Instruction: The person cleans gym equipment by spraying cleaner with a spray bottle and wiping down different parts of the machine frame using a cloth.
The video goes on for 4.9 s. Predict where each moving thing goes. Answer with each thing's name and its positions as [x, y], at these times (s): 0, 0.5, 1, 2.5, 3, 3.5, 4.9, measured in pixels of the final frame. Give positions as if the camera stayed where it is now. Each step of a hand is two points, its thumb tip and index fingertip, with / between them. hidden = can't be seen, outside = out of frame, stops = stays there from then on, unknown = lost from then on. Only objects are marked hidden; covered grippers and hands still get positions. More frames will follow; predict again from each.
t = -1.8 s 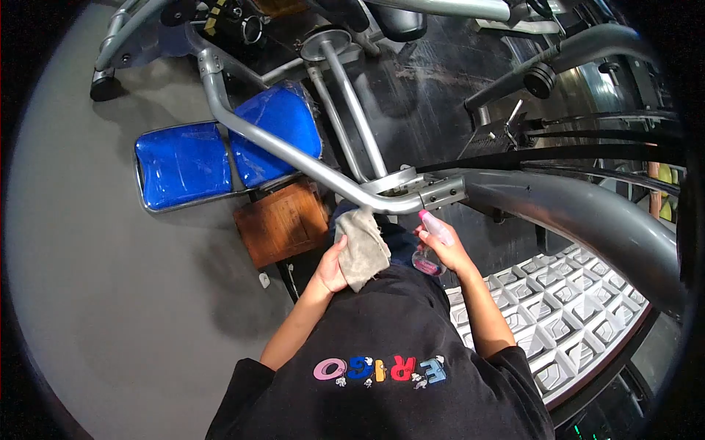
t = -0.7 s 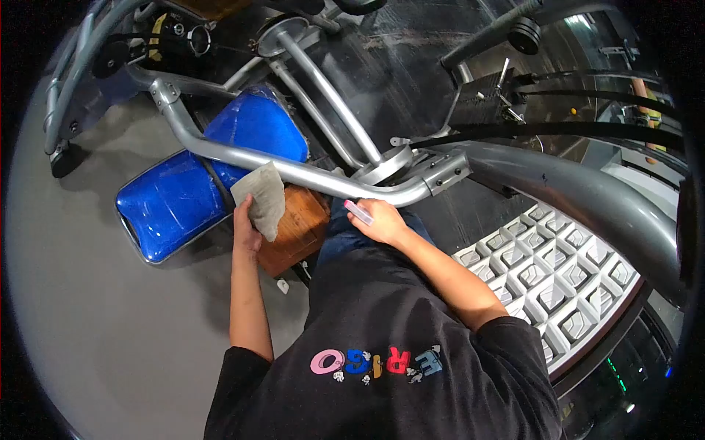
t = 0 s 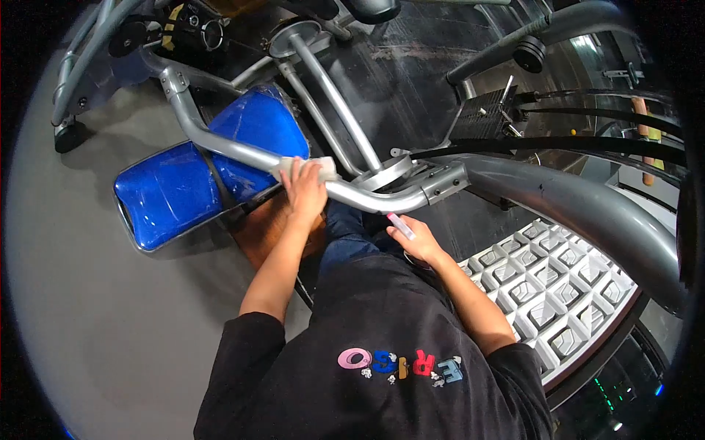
beige cleaning cloth: [310, 168] [299, 163] [361, 183] [354, 191] [305, 223] [294, 211] [346, 191]
clear spray bottle with pink nozzle: [403, 231] [431, 243] [457, 248] [455, 254] [382, 224] [358, 221] [430, 252]
left hand: [324, 184]/[320, 167] [311, 180]/[313, 163] [361, 197]/[365, 185] [351, 194]/[355, 191] [290, 219]/[301, 211] [281, 206]/[293, 198] [376, 201]/[375, 191]
right hand: [390, 230]/[399, 232] [420, 244]/[430, 245] [446, 244]/[451, 246] [443, 252]/[449, 254] [369, 230]/[382, 222] [351, 227]/[362, 218] [418, 254]/[427, 247]

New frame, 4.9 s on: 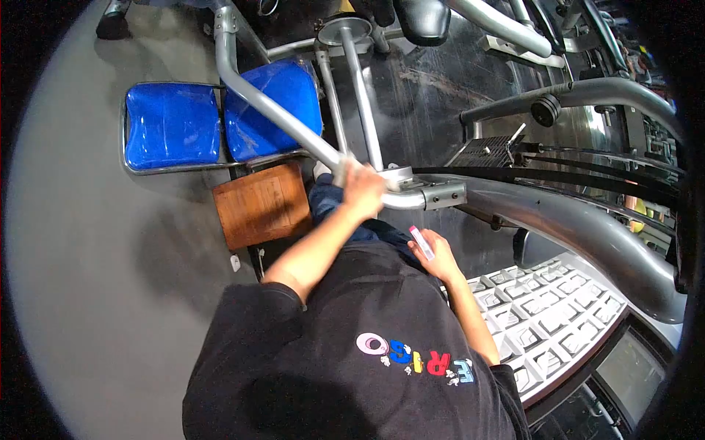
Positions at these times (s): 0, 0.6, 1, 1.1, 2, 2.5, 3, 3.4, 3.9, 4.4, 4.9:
beige cleaning cloth: [355, 172] [333, 151] [300, 120] [288, 111] [262, 107] [343, 163] [307, 160] [343, 213] [283, 168] [299, 125] [285, 100]
clear spray bottle with pink nozzle: [423, 246] [437, 250] [430, 234] [432, 235] [420, 198] [432, 221] [437, 242] [379, 208] [356, 187] [393, 207] [403, 220]
left hand: [380, 190]/[381, 180] [360, 169]/[353, 165] [322, 133]/[316, 134] [311, 125]/[304, 125] [274, 118]/[268, 110] [335, 175]/[341, 175] [318, 160]/[322, 160] [321, 205]/[337, 197] [260, 167]/[278, 155] [316, 149]/[316, 129] [303, 115]/[298, 118]
right hand: [411, 245]/[421, 242] [425, 247]/[434, 249] [419, 232]/[428, 233] [420, 234]/[429, 235] [407, 192]/[412, 193] [419, 217]/[425, 218] [424, 239]/[429, 239] [366, 207]/[378, 207] [343, 191]/[355, 189] [379, 205]/[387, 202] [391, 218]/[400, 217]

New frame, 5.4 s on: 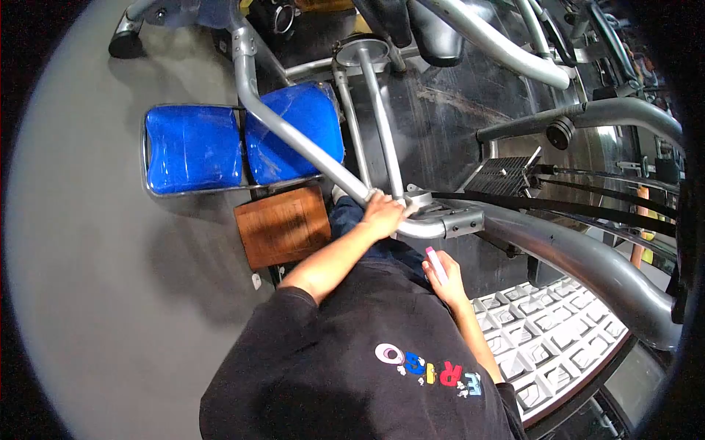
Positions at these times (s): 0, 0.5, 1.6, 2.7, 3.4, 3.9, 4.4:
beige cleaning cloth: [392, 202] [344, 173] [264, 164] [281, 121] [275, 115] [333, 160] [327, 175]
clear spray bottle with pink nozzle: [436, 267] [454, 269] [346, 169] [411, 213] [440, 232] [457, 249] [470, 258]
left hand: [401, 215]/[394, 213] [355, 187]/[359, 172] [255, 166]/[267, 166] [293, 136]/[299, 131] [262, 119]/[261, 115] [344, 178]/[333, 159] [329, 185]/[326, 177]
right hand: [426, 265]/[431, 263] [443, 266]/[448, 265] [327, 171]/[349, 173] [397, 198]/[408, 210] [429, 225]/[436, 231] [446, 247]/[455, 251] [458, 256]/[466, 259]

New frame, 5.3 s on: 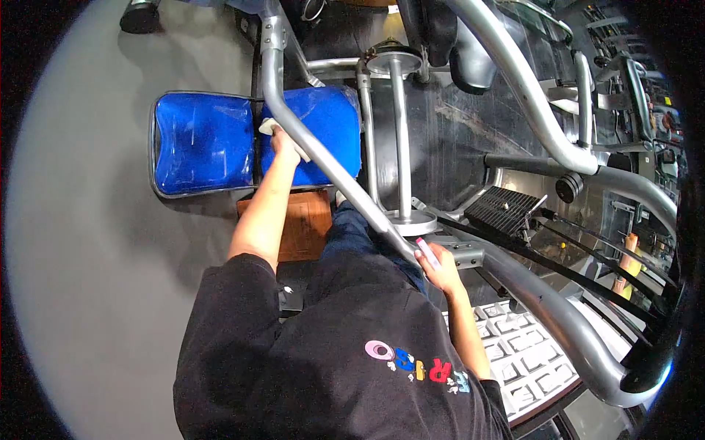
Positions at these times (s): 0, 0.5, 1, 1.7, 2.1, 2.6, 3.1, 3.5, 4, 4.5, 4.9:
beige cleaning cloth: [274, 131] [340, 207] [326, 198] [339, 210] [338, 208] [299, 176] [349, 194] [311, 163] [292, 151] [280, 119] [382, 199]
clear spray bottle with pink nozzle: [428, 255] [413, 242] [405, 234] [361, 200] [353, 189] [367, 189] [418, 248] [431, 250] stops
left hand: [276, 127]/[291, 126] [329, 187]/[341, 185] [307, 188]/[326, 185] [320, 198]/[338, 194] [321, 195]/[338, 193] [290, 164]/[299, 165] [348, 208]/[353, 187] [305, 161]/[304, 149] [298, 154]/[307, 158] [296, 129]/[292, 120] [397, 227]/[390, 226]
right hand: [418, 255]/[424, 253] [403, 242]/[408, 237] [394, 235]/[402, 234] [350, 198]/[365, 203] [342, 186]/[354, 191] [355, 192]/[365, 194] [405, 239]/[410, 243] [420, 244]/[425, 247] [424, 253]/[431, 257] stops

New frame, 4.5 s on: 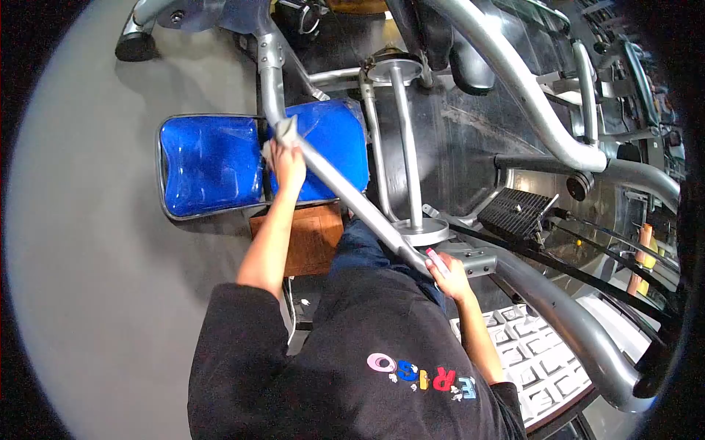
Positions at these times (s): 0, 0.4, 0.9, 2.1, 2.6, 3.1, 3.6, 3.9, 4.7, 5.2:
beige cleaning cloth: [282, 139] [390, 211] [303, 139] [385, 215] [280, 123] [312, 198] [300, 174] [247, 108] [273, 106] [318, 175]
clear spray bottle with pink nozzle: [438, 264] [439, 267] [431, 257] [406, 221] [371, 202] [345, 188] [338, 185] [366, 202] [379, 210] [373, 204]
left hand: [298, 148]/[294, 138] [406, 239]/[400, 238] [334, 155]/[321, 153] [392, 229]/[393, 232] [293, 144]/[299, 131] [302, 208]/[311, 211] [290, 170]/[305, 168] [255, 111]/[266, 111] [266, 120]/[268, 111] [316, 181]/[323, 180]
right hand: [428, 263]/[436, 265] [429, 264]/[437, 266] [420, 253]/[426, 255] [393, 219]/[402, 219] [356, 204]/[367, 203] [330, 192]/[346, 190] [326, 188]/[342, 186] [352, 204]/[364, 202] [361, 208]/[369, 210] [356, 202]/[365, 203]

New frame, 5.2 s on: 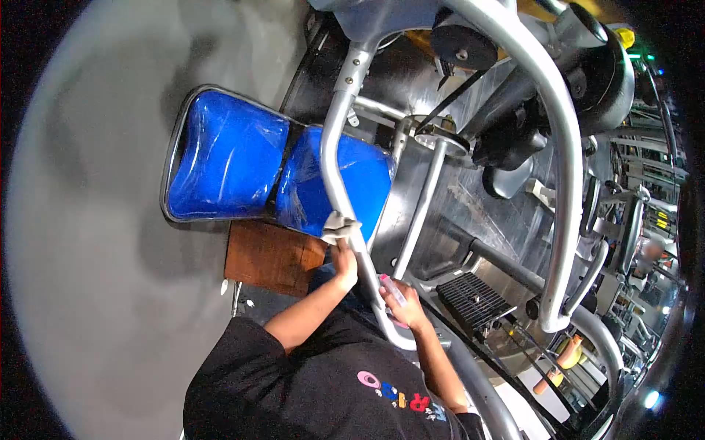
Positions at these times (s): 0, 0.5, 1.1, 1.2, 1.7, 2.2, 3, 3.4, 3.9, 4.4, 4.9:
beige cleaning cloth: [340, 229] [313, 186] [325, 93] [320, 109] [311, 203] [314, 130] [340, 107] [345, 125] [374, 257] [376, 267] [384, 292]
clear spray bottle with pink nozzle: [394, 297] [397, 293] [388, 238] [390, 247] [375, 196] [389, 209] [409, 253] [411, 274] [421, 318] [418, 356] [413, 391]
left hand: [338, 236]/[342, 233] [324, 196]/[330, 203] [328, 102]/[332, 115] [325, 120]/[327, 131] [311, 208]/[317, 206] [321, 135]/[324, 131] [334, 115]/[332, 104] [345, 160]/[347, 153] [373, 283]/[372, 278] [381, 295]/[388, 288] [386, 311]/[394, 302]
right hand: [382, 291]/[385, 289] [384, 287]/[389, 282] [374, 235]/[381, 236] [376, 244]/[384, 245] [360, 194]/[372, 202] [375, 202]/[383, 209] [399, 249]/[403, 253] [401, 271]/[405, 274] [412, 315]/[415, 314] [411, 356]/[415, 350] [409, 391]/[411, 388]

